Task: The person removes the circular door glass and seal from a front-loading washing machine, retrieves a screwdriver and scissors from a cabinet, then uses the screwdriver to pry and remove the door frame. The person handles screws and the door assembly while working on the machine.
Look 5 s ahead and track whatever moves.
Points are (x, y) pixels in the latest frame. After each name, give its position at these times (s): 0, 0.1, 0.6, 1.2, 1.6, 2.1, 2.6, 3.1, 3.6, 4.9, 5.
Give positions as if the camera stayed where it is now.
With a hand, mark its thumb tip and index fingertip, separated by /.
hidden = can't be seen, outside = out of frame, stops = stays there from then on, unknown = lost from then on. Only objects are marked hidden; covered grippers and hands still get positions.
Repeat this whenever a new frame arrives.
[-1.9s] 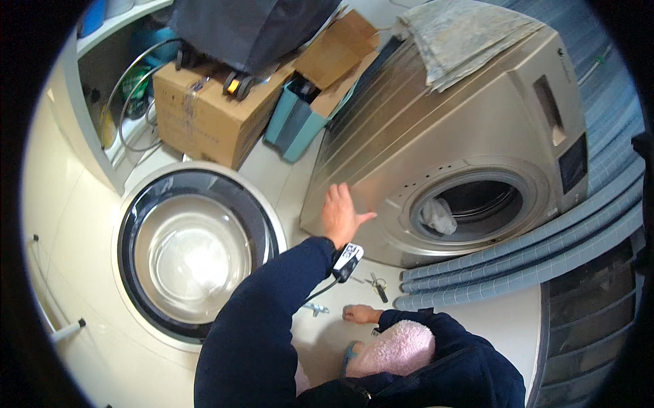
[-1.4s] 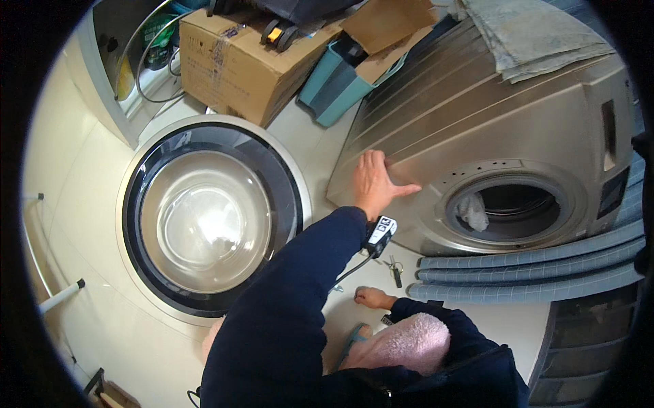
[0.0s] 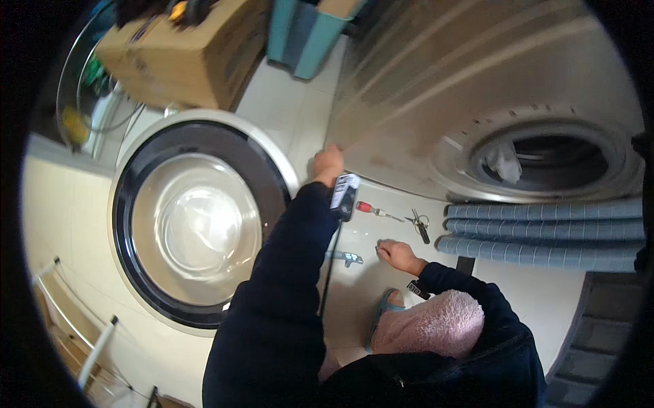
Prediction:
left hand: (336, 137)/(335, 149) (324, 143)/(330, 156) (303, 138)/(310, 142) (299, 137)/(306, 142) (298, 130)/(303, 141) (305, 133)/(304, 146) (300, 133)/(306, 146) (292, 130)/(295, 138) (304, 137)/(299, 145) stops
right hand: (380, 250)/(382, 249) (375, 250)/(376, 248) (373, 254)/(372, 248) (441, 206)/(441, 204) (470, 200)/(458, 196) (461, 193)/(446, 186) (453, 193)/(447, 189) (466, 196)/(460, 195) (453, 191)/(446, 191) (451, 190)/(436, 187) (451, 190)/(438, 186)

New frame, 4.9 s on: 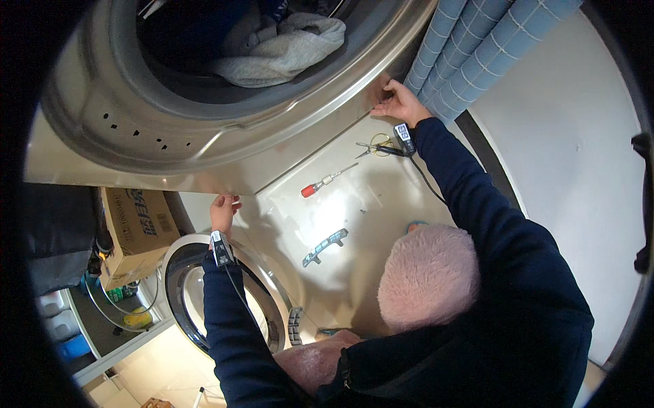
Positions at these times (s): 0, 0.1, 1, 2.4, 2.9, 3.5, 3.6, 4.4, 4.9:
washing machine drain filter cover flap: (382, 90) (382, 90) (382, 90) (382, 90) (382, 90) (378, 91) (378, 90) (376, 99) (390, 108)
left hand: (229, 194)/(235, 196) (231, 195)/(236, 197) (232, 195)/(234, 194) (223, 191)/(227, 187) (221, 196)/(218, 186) (216, 198)/(217, 189) (216, 198)/(216, 189) (212, 197)/(210, 193) (214, 200)/(219, 196)
right hand: (384, 85)/(378, 93) (384, 85)/(377, 92) (392, 82)/(384, 88) (390, 85)/(382, 87) (388, 88)/(379, 91) (385, 89)/(380, 93) (384, 91)/(380, 93) (385, 95)/(379, 91) (402, 114)/(395, 110)

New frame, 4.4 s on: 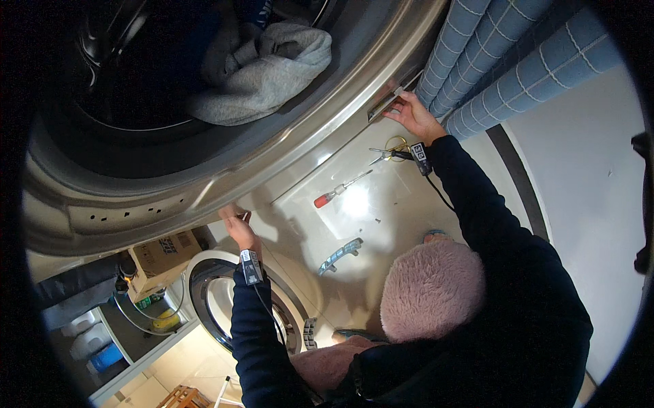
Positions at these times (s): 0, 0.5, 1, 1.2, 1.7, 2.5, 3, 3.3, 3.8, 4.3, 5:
washing machine drain filter cover flap: (389, 101) (405, 110) (399, 112) (398, 113) (418, 104) stops
right hand: (400, 93)/(394, 88) (420, 114)/(412, 109) (413, 113)/(409, 121) (410, 114)/(409, 124) (370, 89)/(364, 94) (366, 96)/(368, 95) (377, 90)/(371, 92) (365, 89)/(362, 87) (371, 92)/(373, 88) (372, 92)/(365, 92) (370, 105)/(372, 101)

